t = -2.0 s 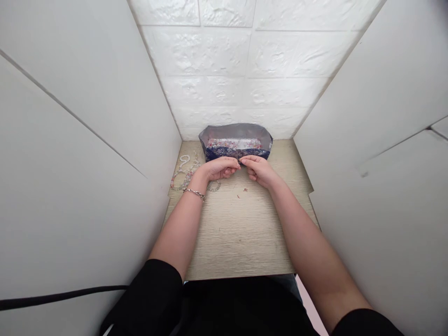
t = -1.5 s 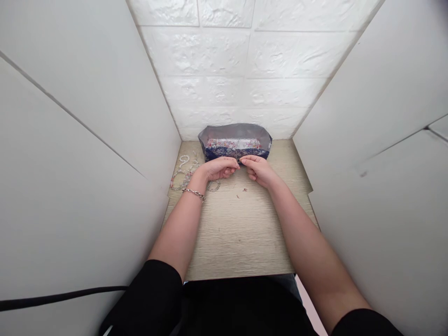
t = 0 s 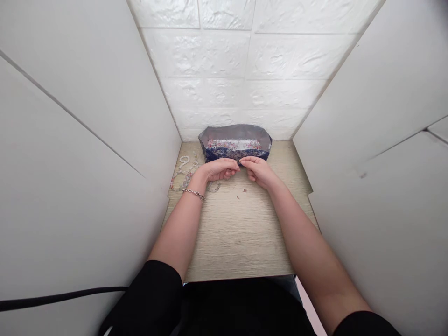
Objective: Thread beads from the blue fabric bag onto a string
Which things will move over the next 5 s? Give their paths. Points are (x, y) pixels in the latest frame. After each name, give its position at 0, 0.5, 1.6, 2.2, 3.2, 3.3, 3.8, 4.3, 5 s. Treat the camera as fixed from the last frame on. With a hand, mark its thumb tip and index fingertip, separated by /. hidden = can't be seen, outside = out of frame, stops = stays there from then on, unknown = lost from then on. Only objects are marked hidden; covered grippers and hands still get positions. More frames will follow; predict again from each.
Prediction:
left hand: (239, 170)/(236, 170) (240, 168)/(236, 169) (240, 164)/(239, 167) (239, 159)/(240, 164) (241, 166)/(241, 167) stops
right hand: (241, 162)/(240, 162) (241, 162)/(240, 162) (240, 162)/(241, 165) (241, 158)/(242, 164) (247, 151)/(244, 158) (244, 153)/(241, 159) (244, 155)/(240, 160) stops

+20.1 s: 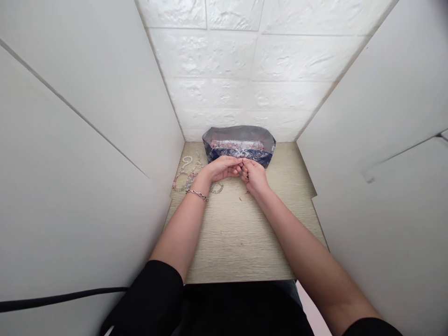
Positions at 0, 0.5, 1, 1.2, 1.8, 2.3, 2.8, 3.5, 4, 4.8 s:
right hand: (243, 158)/(244, 165) (244, 155)/(241, 162) (246, 163)/(245, 162) (246, 173)/(250, 163) (249, 163)/(254, 161) (247, 160)/(251, 159) (248, 159)/(249, 159) (248, 159)/(249, 159) stops

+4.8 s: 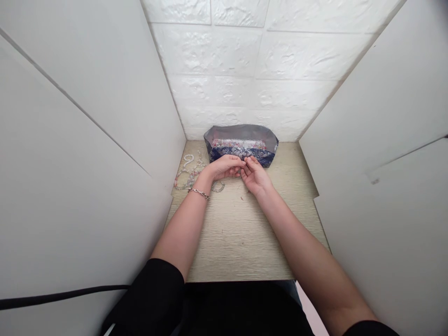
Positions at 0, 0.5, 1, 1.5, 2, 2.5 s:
right hand: (247, 160)/(251, 158) (247, 160)/(251, 158) (246, 160)/(251, 158) (246, 160)/(252, 158) (245, 159)/(250, 153) (246, 158)/(253, 143)

